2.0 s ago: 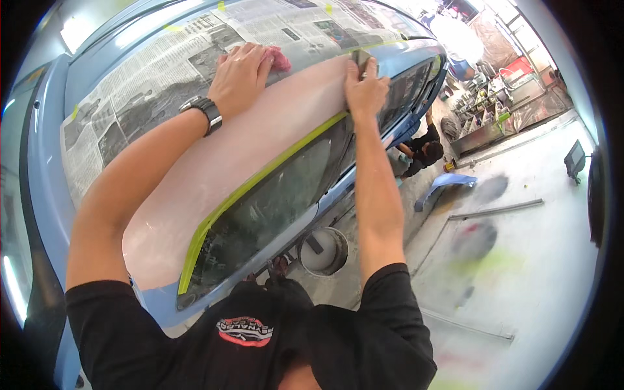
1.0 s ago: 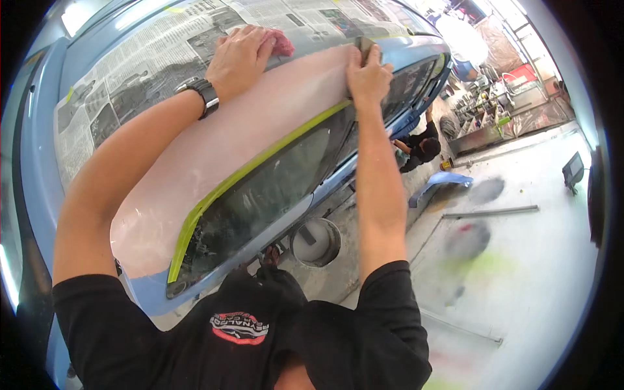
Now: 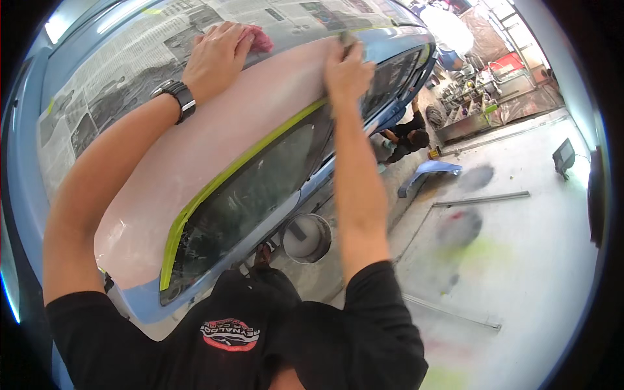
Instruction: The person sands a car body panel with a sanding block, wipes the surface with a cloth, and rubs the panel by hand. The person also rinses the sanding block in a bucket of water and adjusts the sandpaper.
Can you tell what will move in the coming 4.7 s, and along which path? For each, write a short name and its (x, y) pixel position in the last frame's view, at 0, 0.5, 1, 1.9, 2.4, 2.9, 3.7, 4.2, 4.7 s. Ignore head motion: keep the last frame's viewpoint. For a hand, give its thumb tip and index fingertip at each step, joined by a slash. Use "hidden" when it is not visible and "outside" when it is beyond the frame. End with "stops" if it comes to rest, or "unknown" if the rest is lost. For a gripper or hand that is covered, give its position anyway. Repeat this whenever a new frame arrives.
sanding block wrapped in brown sandpaper: (347, 43) (344, 48) (339, 54) (360, 48) (360, 53) (359, 51) (334, 59) (350, 54) (349, 52)
right hand: (329, 47)/(358, 45) (323, 55)/(353, 48) (316, 62)/(347, 52) (341, 51)/(369, 48) (341, 53)/(368, 52) (334, 53)/(361, 49) (313, 67)/(349, 57) (328, 59)/(358, 54) (327, 54)/(360, 50)

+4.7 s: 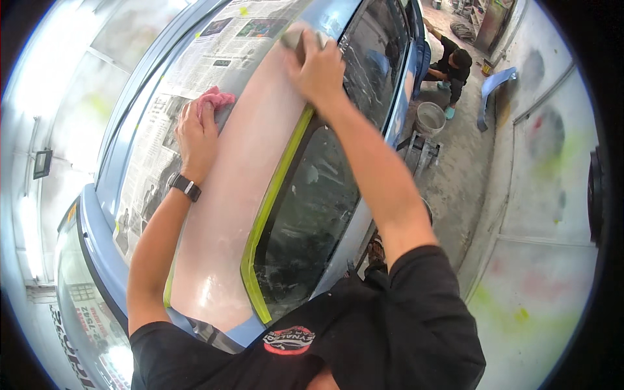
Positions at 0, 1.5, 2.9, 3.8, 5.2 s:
sanding block wrapped in brown sandpaper: (297, 44) (312, 31) (306, 40) (275, 79) (252, 106)
pink cloth: (215, 99) (218, 97) (220, 97) (211, 98) (204, 106)
right hand: (282, 61)/(305, 34) (291, 51)/(315, 31) (286, 57)/(306, 33) (270, 98)/(282, 63) (248, 120)/(257, 78)

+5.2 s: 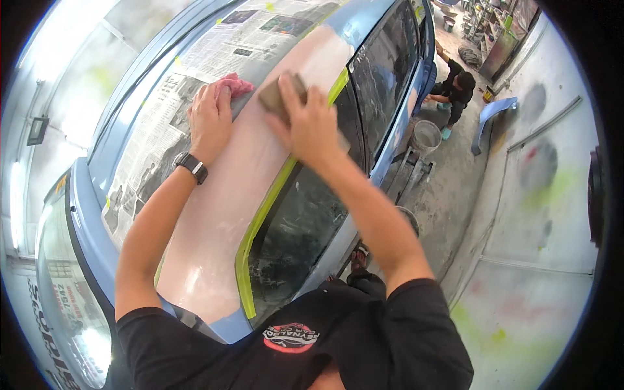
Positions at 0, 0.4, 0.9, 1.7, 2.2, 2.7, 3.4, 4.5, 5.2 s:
sanding block wrapped in brown sandpaper: (282, 95) (291, 102) (287, 121) (424, 242) (416, 234) (327, 68) (304, 94) (355, 27) (292, 92)
pink cloth: (233, 85) (232, 85) (232, 85) (351, 29) (274, 145) (225, 104) (231, 108) (256, 100) (244, 108)
left hand: (228, 88)/(227, 87) (228, 87)/(227, 86) (228, 88)/(227, 85) (352, 42)/(359, 42) (266, 157)/(284, 139) (223, 114)/(233, 104) (231, 112)/(236, 105) (247, 105)/(251, 96) (236, 111)/(239, 100)
right hand: (275, 107)/(292, 69) (285, 107)/(306, 73) (279, 138)/(296, 99) (417, 245)/(431, 234) (410, 236)/(420, 225) (308, 91)/(334, 62) (292, 102)/(317, 69) (336, 38)/(359, 25) (287, 95)/(307, 62)

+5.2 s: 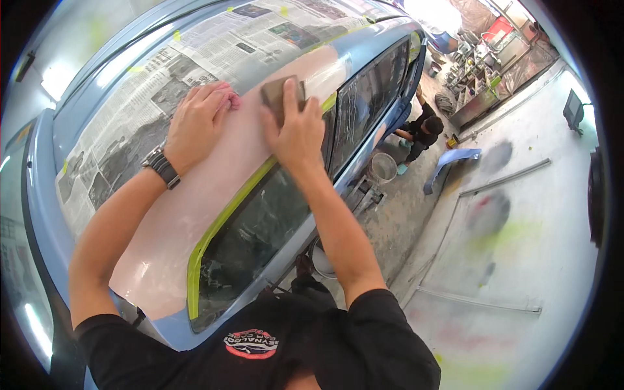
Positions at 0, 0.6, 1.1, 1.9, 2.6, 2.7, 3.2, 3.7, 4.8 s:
sanding block wrapped in brown sandpaper: (282, 97) (311, 68) (279, 147) (348, 107) (329, 63) (271, 101) (265, 105) (270, 100) (303, 82)
pink cloth: (232, 100) (234, 94) (249, 100) (266, 97) (220, 134) (213, 138) (211, 130) (212, 127) (217, 125)
left hand: (224, 102)/(229, 91) (229, 97)/(234, 91) (251, 98)/(260, 85) (278, 130)/(296, 120) (219, 138)/(236, 115) (216, 140)/(229, 117) (214, 130)/(225, 106) (214, 128)/(224, 103) (220, 123)/(230, 99)
right hand: (276, 99)/(306, 73) (297, 79)/(325, 56) (261, 168)/(287, 130) (332, 116)/(356, 98) (309, 75)/(336, 60) (265, 107)/(292, 77) (263, 108)/(288, 77) (264, 104)/(286, 78) (293, 92)/(317, 67)

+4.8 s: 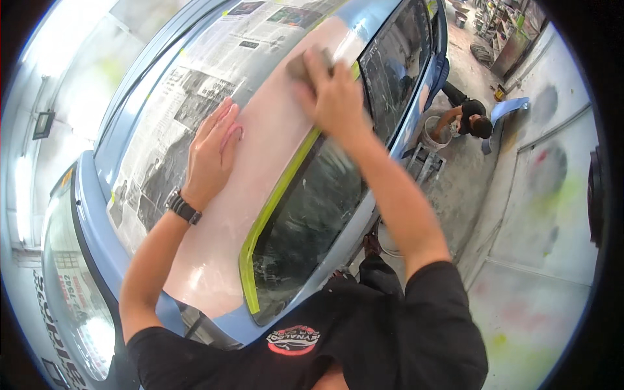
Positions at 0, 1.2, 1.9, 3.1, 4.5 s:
sanding block wrapped in brown sandpaper: (307, 67) (349, 30) (299, 80) (339, 31) (332, 31)
right hand: (301, 81)/(315, 49) (321, 42)/(341, 22) (291, 91)/(307, 57) (319, 46)/(338, 26) (314, 46)/(333, 23)

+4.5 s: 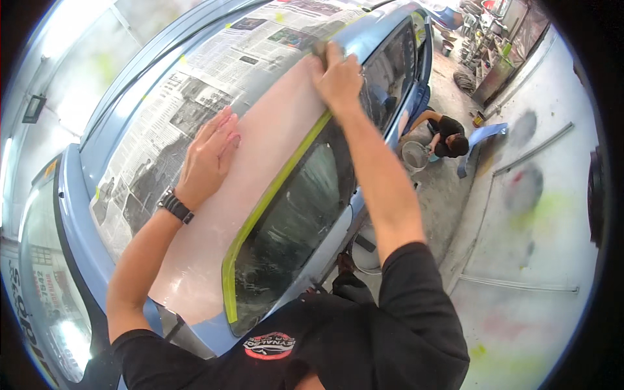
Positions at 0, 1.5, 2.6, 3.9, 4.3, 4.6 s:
sanding block wrapped in brown sandpaper: (325, 53) (268, 117) (322, 61) (402, 307) (405, 303) (400, 281)
pink cloth: (231, 137) (225, 141) (228, 138) (326, 42) (297, 88) (211, 196)
left hand: (231, 142)/(233, 119) (227, 142)/(227, 117) (230, 139)/(231, 113) (334, 61)/(337, 51) (304, 121)/(315, 110) (227, 229)/(241, 215)
right hand: (306, 66)/(326, 45) (257, 136)/(269, 97) (311, 74)/(330, 50) (401, 302)/(406, 303) (404, 295)/(406, 298) (400, 278)/(404, 279)

